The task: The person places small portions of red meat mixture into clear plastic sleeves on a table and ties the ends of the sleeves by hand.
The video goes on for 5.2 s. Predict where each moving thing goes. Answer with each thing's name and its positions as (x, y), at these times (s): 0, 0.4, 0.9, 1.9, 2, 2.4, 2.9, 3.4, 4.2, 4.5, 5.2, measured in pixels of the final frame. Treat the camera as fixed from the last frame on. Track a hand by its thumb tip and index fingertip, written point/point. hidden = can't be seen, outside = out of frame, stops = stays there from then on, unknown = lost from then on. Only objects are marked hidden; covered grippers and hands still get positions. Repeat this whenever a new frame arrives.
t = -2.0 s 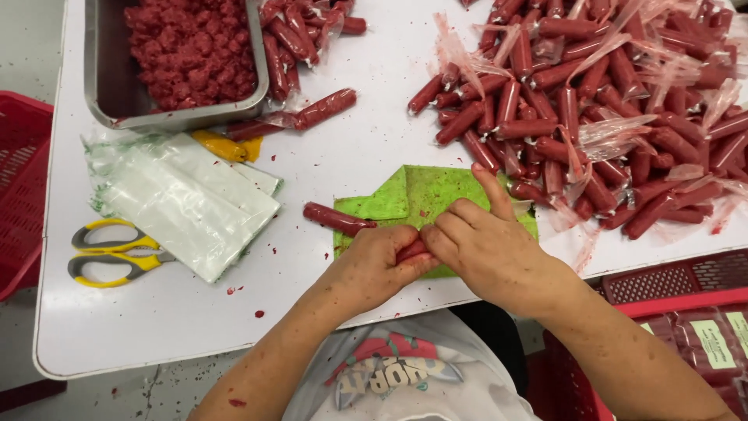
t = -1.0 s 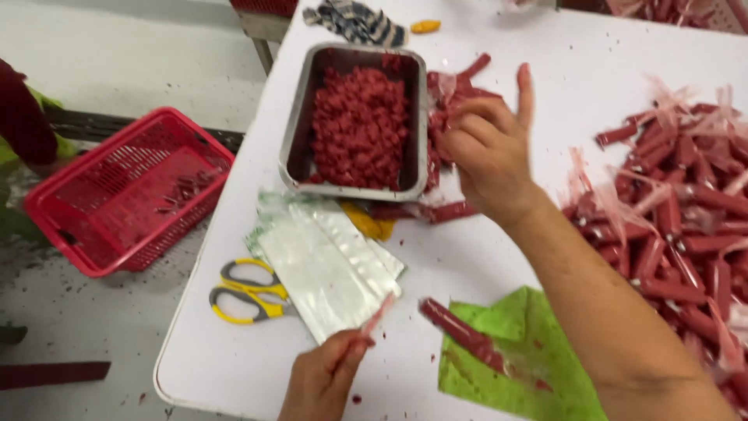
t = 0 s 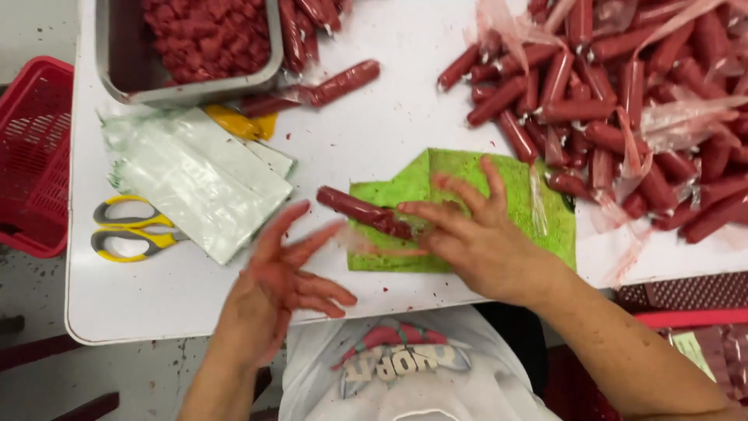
red meat sausage in clear sleeve: (432, 240) (436, 282) (431, 208) (474, 218) (474, 225) (483, 241) (569, 106) stops
red meat sausage in clear sleeve: (360, 212) (360, 212) (360, 212) (360, 212) (360, 212) (360, 212) (377, 214) (359, 250) (242, 246) (218, 221) (412, 245)
left hand: (322, 289)/(340, 242) (414, 321)/(425, 322) (449, 244)/(457, 245) (482, 214)/(491, 210) (492, 222)/(500, 203) (474, 211)/(486, 219) (374, 226)/(372, 208) (367, 261)/(372, 212) (259, 252)/(274, 242) (207, 193)/(203, 182) (360, 294)/(387, 304)
right hand: (429, 250)/(413, 255) (465, 318)/(456, 321) (475, 233)/(466, 241) (467, 215)/(471, 203) (464, 219)/(469, 216) (460, 243)/(464, 239) (447, 216)/(434, 162) (383, 234)/(377, 228) (240, 104)/(248, 95) (197, 114)/(155, 99) (391, 280)/(376, 282)

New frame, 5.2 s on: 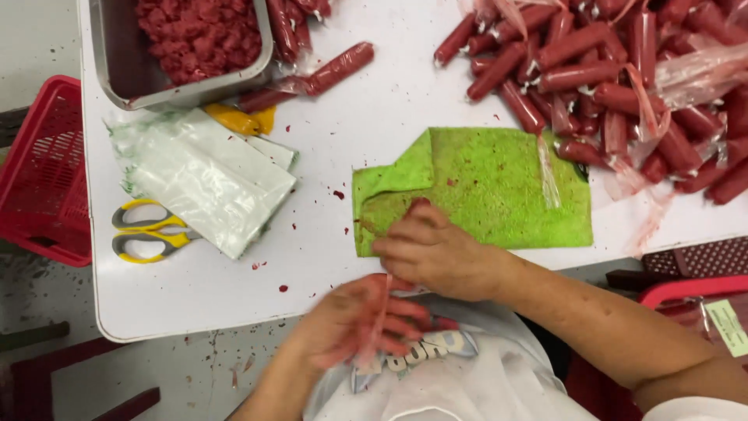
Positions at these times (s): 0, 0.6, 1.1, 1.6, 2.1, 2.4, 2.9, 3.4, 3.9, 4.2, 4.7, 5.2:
red meat sausage in clear sleeve: (418, 222) (392, 219) (415, 216) (418, 204) (568, 43) stops
red meat sausage in clear sleeve: (339, 68) (339, 68) (339, 68) (339, 68) (339, 68) (344, 41) (393, 232) (389, 257) (347, 262) (320, 214) (228, 168) (407, 237)
left hand: (369, 272)/(397, 282) (431, 238)/(441, 232) (445, 245)/(412, 221) (421, 202)/(433, 201) (349, 57)/(345, 2) (352, 49)/(348, 45) (385, 254)/(374, 200) (404, 263)/(394, 262) (361, 278)/(372, 243) (335, 220)/(333, 192) (191, 159)/(212, 144) (272, 282)/(299, 239)
right hand: (399, 256)/(384, 260) (437, 219)/(430, 228) (440, 221)/(423, 231) (430, 203)/(423, 184) (637, 11)/outside (464, 239)/(428, 216) (446, 144)/(421, 179) (408, 249)/(406, 240) (385, 214)/(389, 197) (322, 178)/(331, 178) (247, 166)/(228, 165) (408, 242)/(386, 248)

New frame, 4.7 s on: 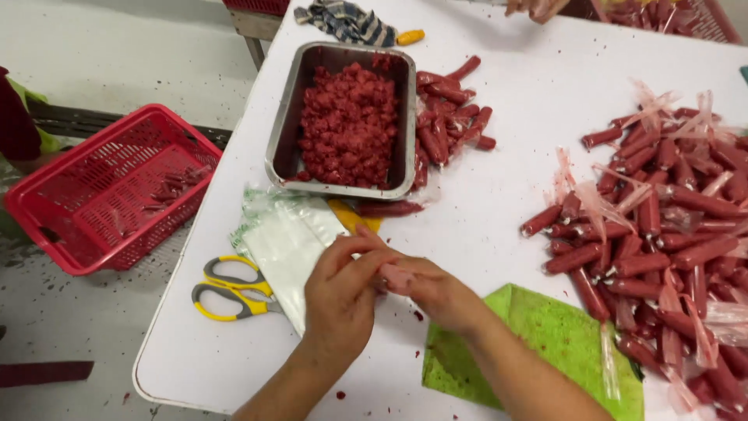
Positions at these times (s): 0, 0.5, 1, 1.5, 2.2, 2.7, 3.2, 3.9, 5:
red meat sausage in clear sleeve: (380, 281) (492, 390) outside outside (456, 382) outside (474, 381) (482, 374) (667, 333)
left hand: (368, 269)/(392, 264) (404, 410)/(408, 362) outside (482, 357)/(484, 387) outside outside (472, 383)/(477, 383) (490, 390)/(484, 370) (412, 234)/(444, 211)
right hand: (391, 282)/(374, 275) (496, 397)/(475, 397) outside outside outside outside (519, 391)/(507, 404) (492, 389)/(511, 370) (700, 321)/(700, 317)

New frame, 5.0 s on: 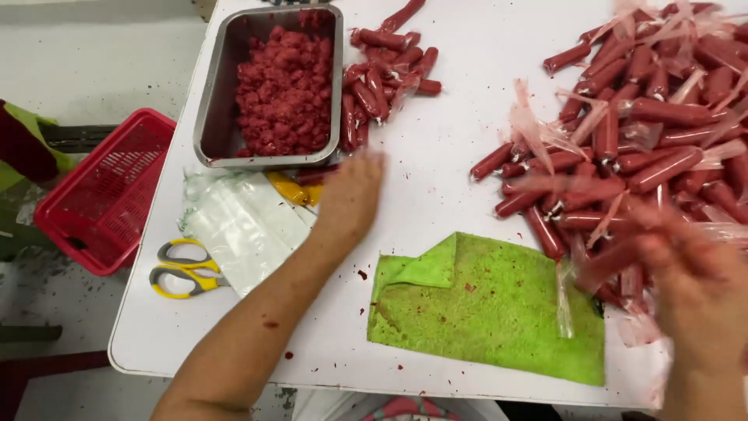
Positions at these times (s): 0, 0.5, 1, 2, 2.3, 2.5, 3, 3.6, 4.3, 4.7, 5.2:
red meat sausage in clear sleeve: (614, 260) (687, 250) stops
red meat sausage in clear sleeve: (319, 175) (426, 304) (417, 305) outside (400, 394) (407, 305) (433, 333) (453, 323) (608, 205) stops
red meat sausage in clear sleeve: hidden hidden hidden hidden hidden hidden hidden (376, 94) (415, 124) (437, 308) (416, 331)
red meat sausage in clear sleeve: hidden hidden hidden hidden hidden hidden hidden (368, 99) (397, 164) (392, 159) (392, 159)
left hand: (355, 193)/(387, 164) (429, 286)/(431, 269) (427, 263)/(437, 280) outside (421, 368)/(429, 367) (443, 337)/(443, 357) (452, 370)/(437, 328) (452, 309)/(459, 315) (398, 123)/(403, 121) (400, 239)/(389, 201) (422, 339)/(427, 320)
right hand: (632, 241)/(631, 237) (458, 278)/(447, 242) (413, 299)/(401, 301) outside (433, 369)/(432, 365) (448, 326)/(439, 332) (443, 337)/(432, 345) (445, 318)/(436, 300) (478, 306)/(473, 271) (433, 288)/(424, 245) (472, 352)/(470, 288)

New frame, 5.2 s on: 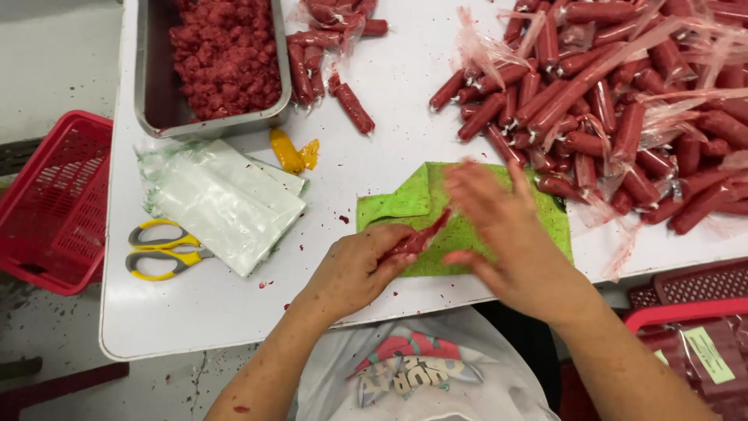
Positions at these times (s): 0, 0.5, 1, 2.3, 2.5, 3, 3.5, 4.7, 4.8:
red meat sausage in clear sleeve: (403, 247) (374, 263) (261, 251) (396, 261) (415, 348) (410, 235) (415, 251) hidden hidden
red meat sausage in clear sleeve: (353, 108) (353, 108) (353, 108) (353, 108) (353, 108) (353, 108) (353, 108) (399, 190) (400, 215)
left hand: (410, 255)/(412, 241) (387, 272)/(384, 227) (294, 255)/(301, 231) (397, 331)/(398, 341) (408, 318)/(408, 322) (388, 239)/(398, 232) (433, 269)/(405, 255) (408, 197)/(416, 188) (409, 223)/(414, 215)
right hand: (455, 247)/(443, 189) (397, 240)/(390, 254) (275, 213)/(287, 215) (406, 314)/(392, 313) (442, 333)/(442, 340) (431, 232)/(418, 249) (419, 253)/(409, 242) (461, 201)/(454, 195) (453, 235)/(451, 214)

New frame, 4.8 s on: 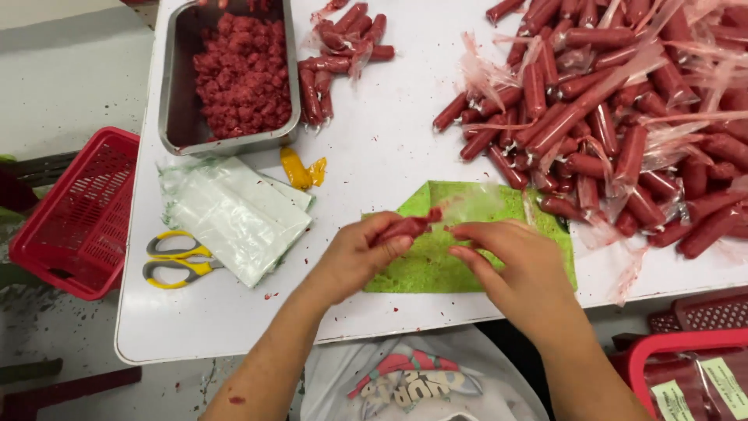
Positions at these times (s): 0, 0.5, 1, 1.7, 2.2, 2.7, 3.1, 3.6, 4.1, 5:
red meat sausage in clear sleeve: (400, 230) (375, 260) (306, 249) (223, 188) (414, 253) (399, 301) (418, 274) (424, 250) (480, 203) hidden
left hand: (408, 238)/(413, 230) (393, 273)/(392, 234) (329, 270)/(326, 202) (223, 186)/(230, 172) (317, 294)/(339, 252) (420, 285)/(426, 290) (402, 274)/(405, 264) (424, 260)/(398, 239) (387, 124)/(392, 118) (410, 246)/(408, 219)
right hand: (450, 252)/(448, 231) (391, 247)/(393, 246) (342, 233)/(333, 244) (214, 181)/(198, 155) (412, 257)/(395, 262) (439, 291)/(443, 295) (426, 273)/(419, 285) (407, 252)/(419, 232) (486, 192)/(470, 190) (430, 170)/(419, 184)

